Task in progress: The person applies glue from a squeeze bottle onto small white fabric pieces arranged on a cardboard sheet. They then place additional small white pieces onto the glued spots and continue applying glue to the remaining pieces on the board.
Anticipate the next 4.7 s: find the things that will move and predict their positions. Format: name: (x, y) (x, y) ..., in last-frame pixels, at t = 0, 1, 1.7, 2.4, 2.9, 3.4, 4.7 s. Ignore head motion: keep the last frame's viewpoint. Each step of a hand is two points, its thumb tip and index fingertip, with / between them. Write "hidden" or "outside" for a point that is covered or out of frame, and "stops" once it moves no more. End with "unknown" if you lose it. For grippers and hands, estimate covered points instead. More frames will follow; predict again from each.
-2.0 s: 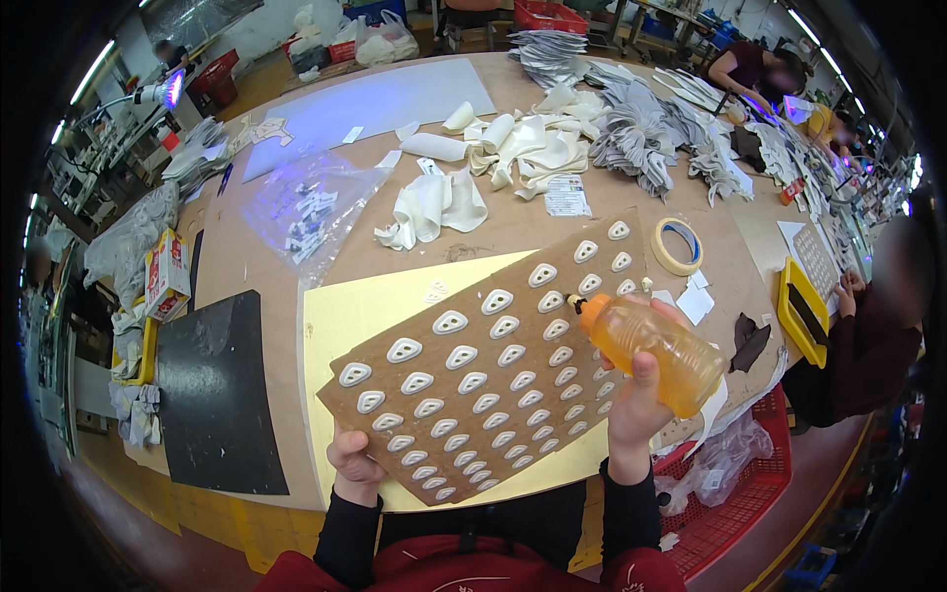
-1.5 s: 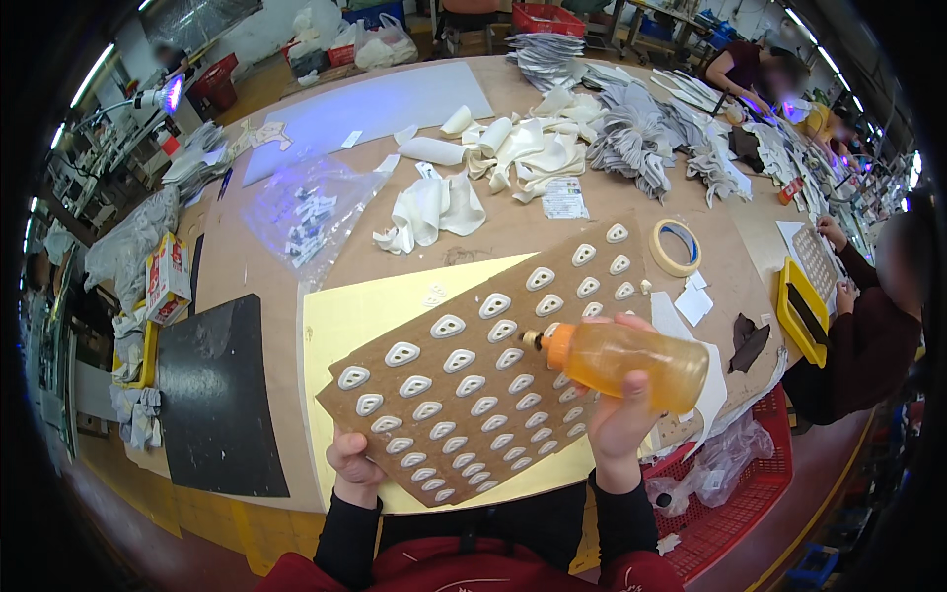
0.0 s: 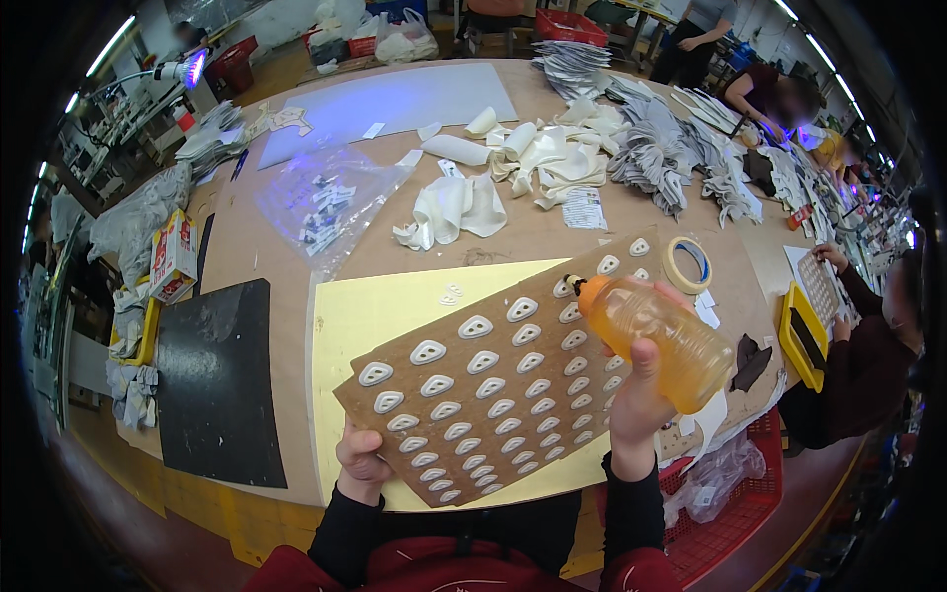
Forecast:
brown cardboard sheet with white pieces: hidden (517, 357) (547, 383) (556, 383) (557, 382) hidden hidden
orange glue squeeze bottle: (654, 337) (678, 360) (654, 455) (654, 461) (647, 474) (652, 465) (658, 454)
right hand: (628, 341)/(657, 282) (716, 375)/(666, 328) (668, 459)/(651, 433) (666, 466)/(653, 437) (645, 488)/(647, 448) (642, 481)/(652, 440) (676, 459)/(657, 429)

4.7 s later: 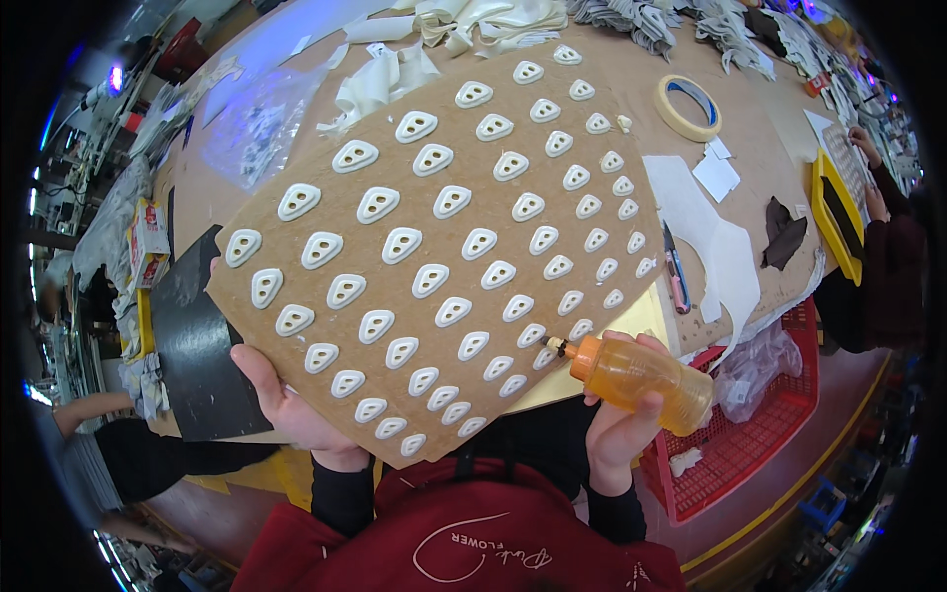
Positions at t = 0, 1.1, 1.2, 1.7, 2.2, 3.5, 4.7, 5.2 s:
brown cardboard sheet with white pieces: hidden (458, 267) (459, 266) hidden hidden (465, 276) (472, 286) hidden
orange glue squeeze bottle: (641, 380) (625, 398) (632, 392) (636, 396) (650, 383) (635, 389) (675, 380) (652, 372)
right hand: (668, 396)/(644, 332) (620, 428)/(635, 340) (625, 420)/(640, 335) (633, 420)/(645, 341) (688, 406)/(639, 330) (633, 422)/(639, 318) (729, 403)/(669, 320) (681, 404)/(655, 309)

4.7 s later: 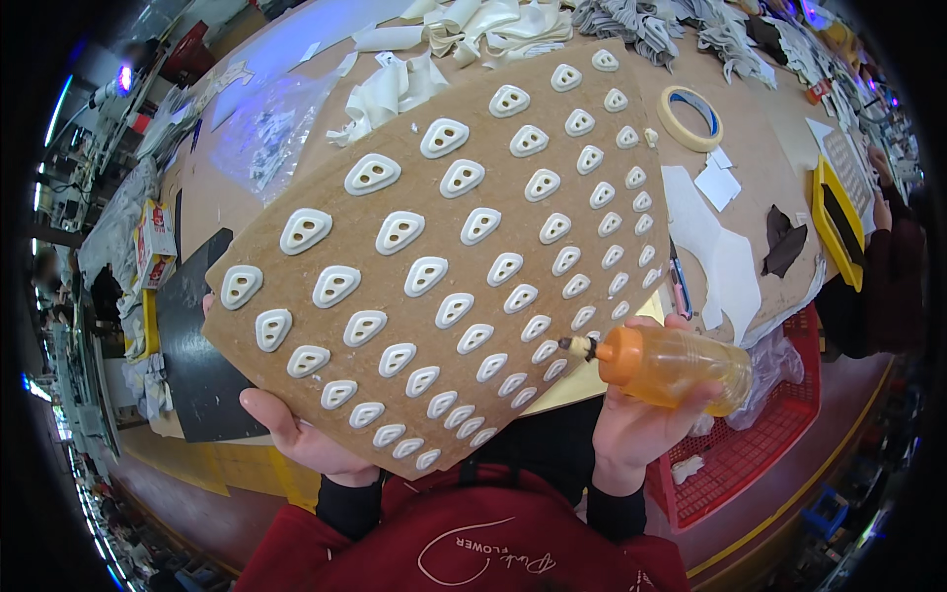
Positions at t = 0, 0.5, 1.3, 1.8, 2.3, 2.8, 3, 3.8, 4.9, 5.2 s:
brown cardboard sheet with white pieces: (478, 281) hidden hidden hidden hidden hidden (466, 287) (434, 291) hidden hidden
orange glue squeeze bottle: (670, 369) (647, 357) (625, 369) (646, 364) (633, 382) (672, 384) (688, 367) (602, 392) (642, 380) (641, 396)
right hand: (722, 388)/(664, 313) (673, 383)/(650, 301) (629, 412)/(637, 292) (647, 395)/(659, 296) (637, 419)/(641, 313) (716, 444)/(685, 309) (743, 409)/(686, 296) (603, 449)/(626, 300) (631, 432)/(661, 289) (639, 447)/(656, 300)

